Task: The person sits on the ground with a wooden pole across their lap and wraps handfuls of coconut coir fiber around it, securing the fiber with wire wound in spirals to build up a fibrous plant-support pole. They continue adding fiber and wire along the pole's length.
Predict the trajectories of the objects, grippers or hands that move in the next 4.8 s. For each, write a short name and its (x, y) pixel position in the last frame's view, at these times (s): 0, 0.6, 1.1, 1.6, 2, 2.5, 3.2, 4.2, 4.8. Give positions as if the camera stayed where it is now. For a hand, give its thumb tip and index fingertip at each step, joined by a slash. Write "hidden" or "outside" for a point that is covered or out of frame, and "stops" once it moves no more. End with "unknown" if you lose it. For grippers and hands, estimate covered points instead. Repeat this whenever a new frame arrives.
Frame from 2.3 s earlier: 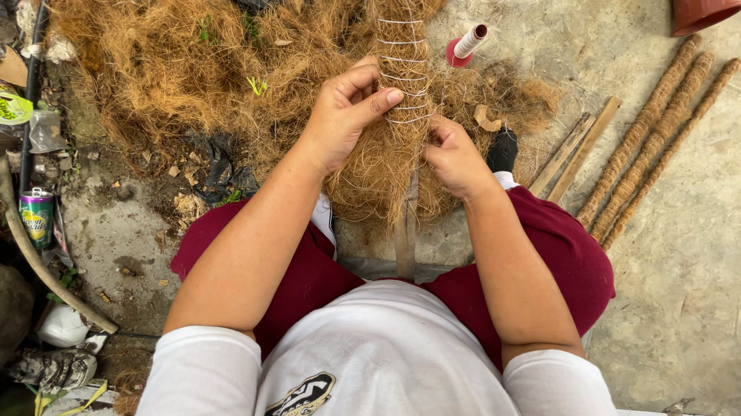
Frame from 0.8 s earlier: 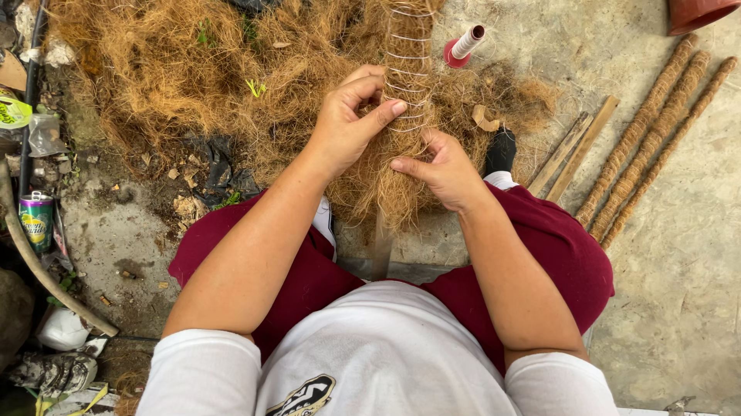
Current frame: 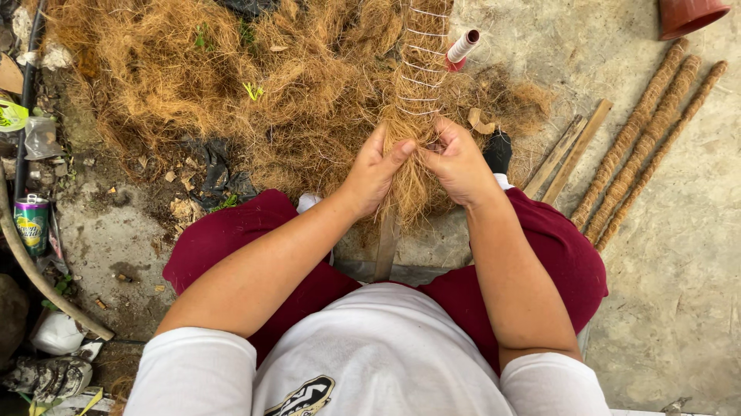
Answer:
coir-wrapped wooden pole: (415, 110) (400, 112) (379, 106) (394, 110) (397, 111) (403, 111) (401, 111) (393, 108) (390, 106)
thin white binding wire: (426, 112) (410, 114) (389, 96) (404, 116) (406, 117) (415, 124) (411, 121) (408, 105) (394, 126)
left hand: (408, 136)/(398, 112) (412, 138)/(397, 113) (399, 117)/(383, 103) (383, 130)/(372, 105) (371, 110)/(390, 118) (412, 131)/(387, 110) (414, 145)/(401, 114) (408, 137)/(405, 129) (404, 129)/(401, 131)
right hand: (410, 149)/(407, 118) (409, 160)/(416, 128) (413, 170)/(422, 121) (403, 171)/(406, 166) (405, 168)/(409, 161) (417, 139)/(423, 132) (414, 136)/(422, 128) (430, 125)/(431, 108) (440, 134)/(422, 157)

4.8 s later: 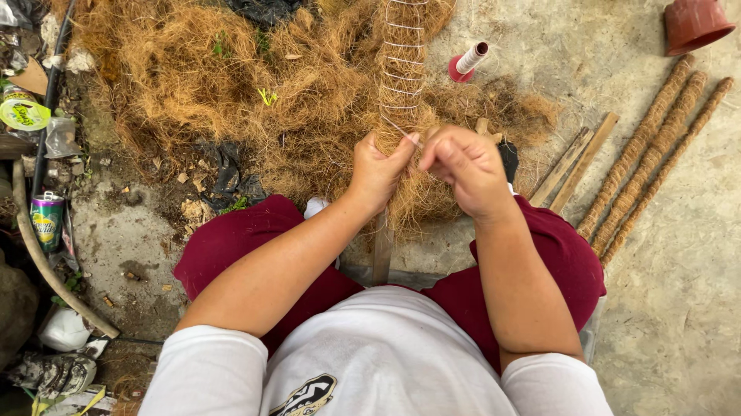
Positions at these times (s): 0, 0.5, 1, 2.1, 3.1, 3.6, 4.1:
coir-wrapped wooden pole: (399, 113) (409, 114) (446, 112) (439, 106) (468, 115) (451, 113) (415, 110)
thin white binding wire: (404, 132) (417, 128) (444, 131) (452, 131) (457, 144) (453, 116) (422, 137)
left hand: (413, 136)/(410, 139) (422, 140)/(416, 133) (429, 180)/(442, 164) (417, 141)/(428, 118) (421, 140)/(449, 182) (425, 154)/(433, 131) (418, 143)/(416, 114)
right hand: (449, 140)/(431, 163) (437, 130)/(453, 134) (438, 157)/(443, 120) (496, 126)/(493, 124) (449, 172)/(440, 133) (430, 137)/(450, 113) (449, 154)/(452, 152)

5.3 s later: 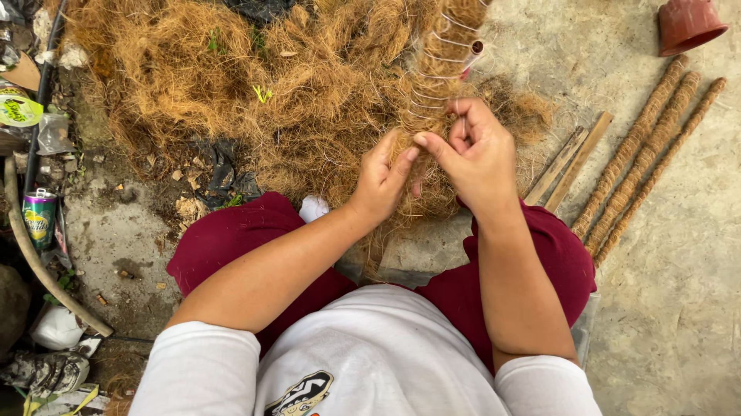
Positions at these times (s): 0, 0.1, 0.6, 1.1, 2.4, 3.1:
coir-wrapped wooden pole: (425, 110) (414, 108) (425, 111) (448, 110) (435, 111) (420, 102)
thin white binding wire: (435, 111) (426, 109) (430, 119) (454, 104) (440, 124) (439, 123)
left hand: (411, 151)/(417, 131) (406, 141)/(416, 128) (401, 126)/(431, 154) (413, 131)/(449, 138) (412, 143)/(432, 168) (409, 123)/(411, 111)
right hand: (422, 136)/(445, 114) (429, 140)/(447, 120) (434, 136)/(446, 130) (429, 125)/(452, 92) (435, 152)/(426, 110) (458, 114)/(467, 113)

